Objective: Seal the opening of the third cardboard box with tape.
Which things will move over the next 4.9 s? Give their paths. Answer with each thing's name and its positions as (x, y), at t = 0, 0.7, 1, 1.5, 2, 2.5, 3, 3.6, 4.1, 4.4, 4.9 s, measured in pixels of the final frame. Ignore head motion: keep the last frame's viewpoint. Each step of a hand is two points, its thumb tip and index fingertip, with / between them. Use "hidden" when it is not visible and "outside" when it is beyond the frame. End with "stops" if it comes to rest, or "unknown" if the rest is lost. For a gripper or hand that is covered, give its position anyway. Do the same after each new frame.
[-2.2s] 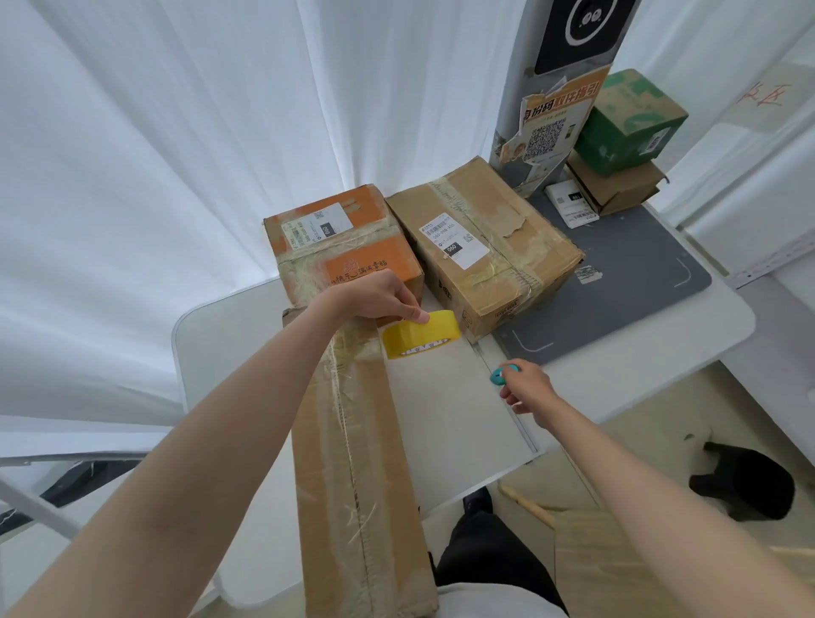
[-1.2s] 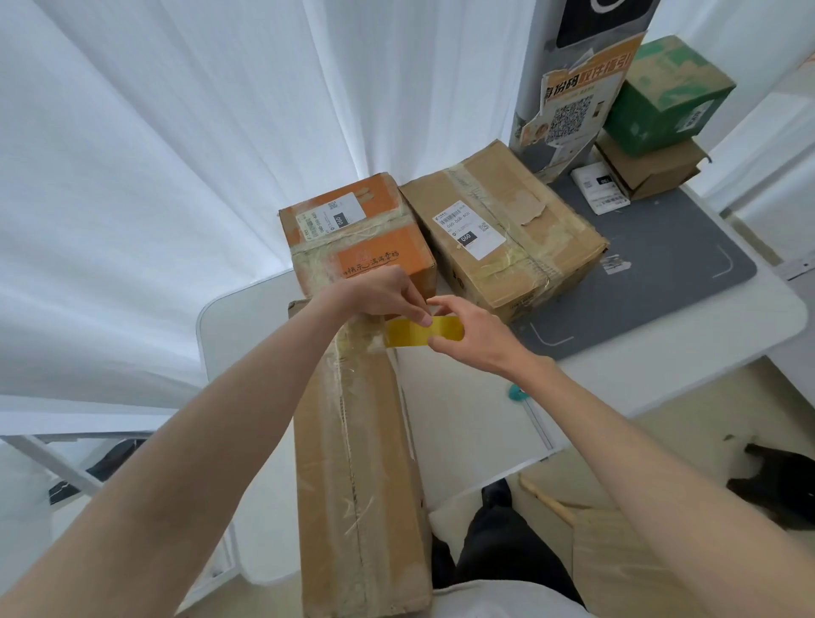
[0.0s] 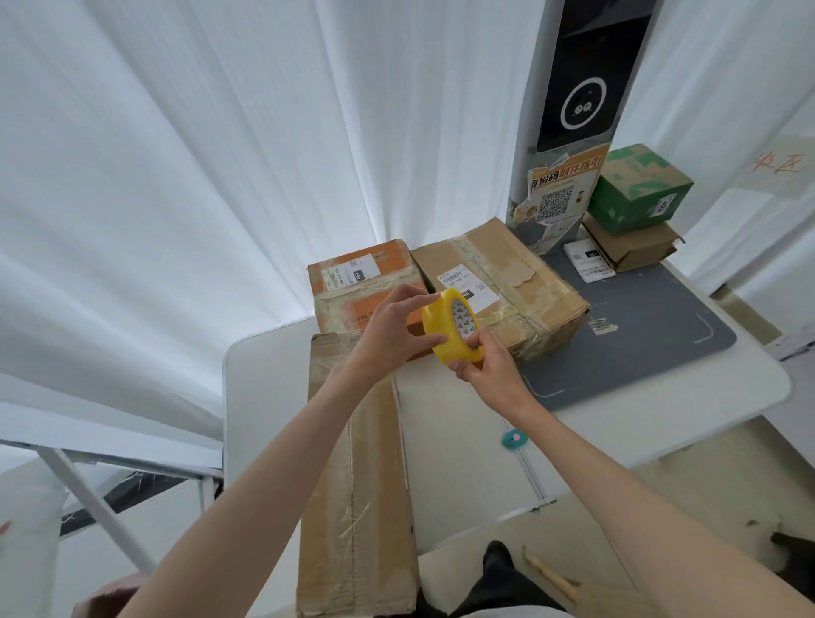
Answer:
yellow tape roll: (453, 326) (458, 337) (454, 342) (461, 339) (486, 335) (562, 399) stops
left hand: (446, 338)/(437, 296) (451, 339)/(447, 319) (429, 323)/(433, 325) (440, 331)/(448, 336) (468, 326)/(428, 304) (446, 332)/(445, 335) (355, 351)/(369, 342) (353, 357)/(363, 346) (359, 360)/(363, 349) (390, 364)/(369, 351) (370, 357)/(366, 351)
right hand: (451, 361)/(466, 351) (455, 364)/(469, 358) (450, 368)/(464, 361) (464, 346)/(471, 348) (480, 357)/(492, 355) (547, 408)/(556, 405) (539, 409)/(559, 409) (384, 356)/(387, 366) (384, 371)/(380, 369) (387, 369)/(379, 370) (387, 371)/(385, 366)

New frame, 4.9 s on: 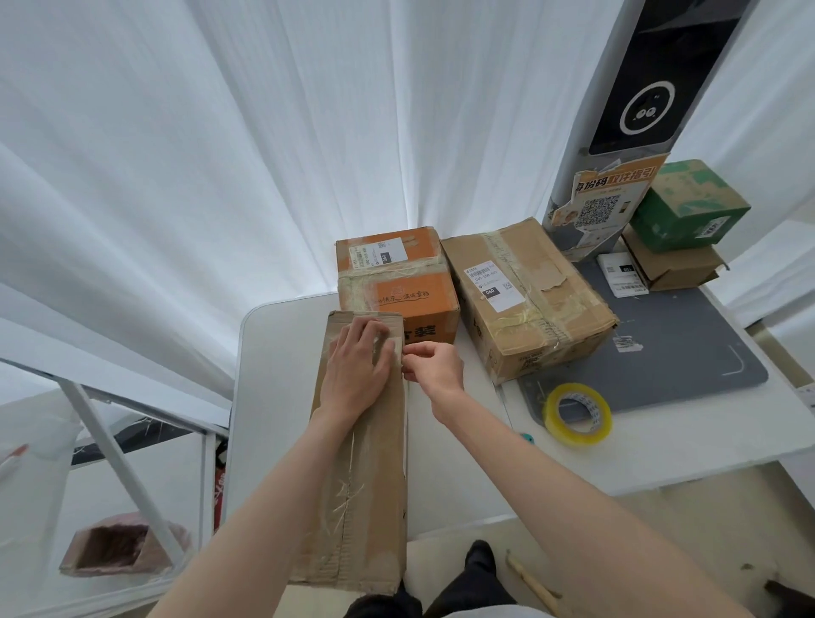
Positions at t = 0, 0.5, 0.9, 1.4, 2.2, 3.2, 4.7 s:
flat brown cardboard box: (358, 446) (354, 446) (365, 449) (372, 448) (372, 441) (368, 442) (332, 466)
left hand: (389, 340)/(386, 334) (371, 341)/(351, 303) (368, 323)/(361, 316) (362, 307)/(360, 315) (362, 376)/(326, 319) (355, 585)/(372, 536) (249, 475)/(255, 465)
right hand: (404, 356)/(403, 351) (360, 359)/(390, 303) (367, 344)/(383, 315) (361, 312)/(379, 311) (369, 359)/(406, 326) (376, 360)/(407, 335) (389, 436)/(394, 457)

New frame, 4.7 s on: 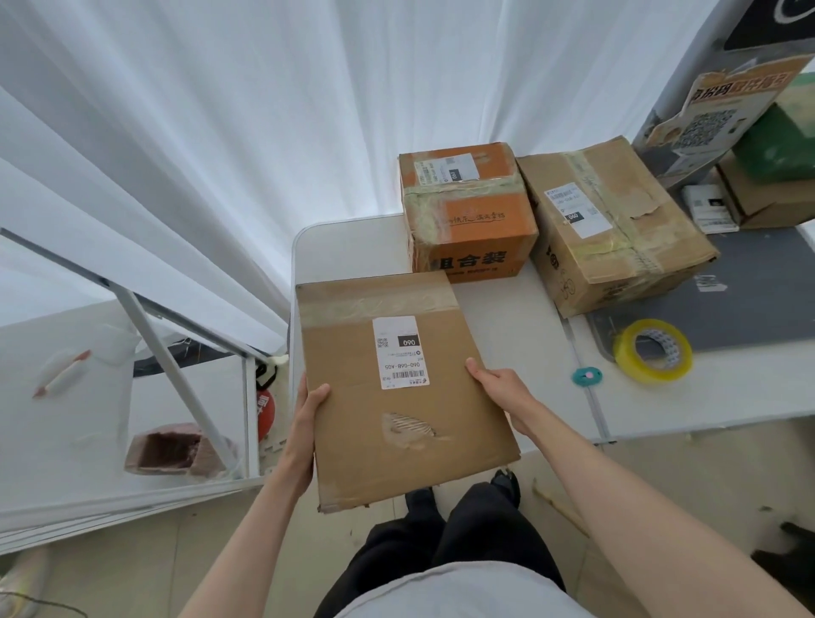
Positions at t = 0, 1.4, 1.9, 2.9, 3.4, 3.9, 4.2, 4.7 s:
yellow tape roll: (653, 350) (653, 350) (653, 350) (653, 349) (636, 352) (629, 361) (585, 362) (520, 330)
small teal box cutter: (587, 376) (587, 376) (587, 376) (593, 372) (538, 356) (484, 337) (469, 336) (469, 334)
flat brown cardboard box: (401, 385) (352, 324) (345, 280) stops
left hand: (334, 384)/(330, 377) (296, 323)/(282, 329) (307, 306)/(283, 281) (589, 401)/(604, 389) (536, 394)/(539, 357) (499, 372)/(487, 347) (489, 371)/(476, 342) (482, 374)/(465, 351)
right hand: (466, 357)/(465, 380) (411, 343)/(425, 320) (406, 339)/(416, 293) (636, 371)/(656, 349) (614, 373)/(621, 354) (605, 380)/(615, 377) (569, 382)/(580, 375) (515, 345)/(515, 337)

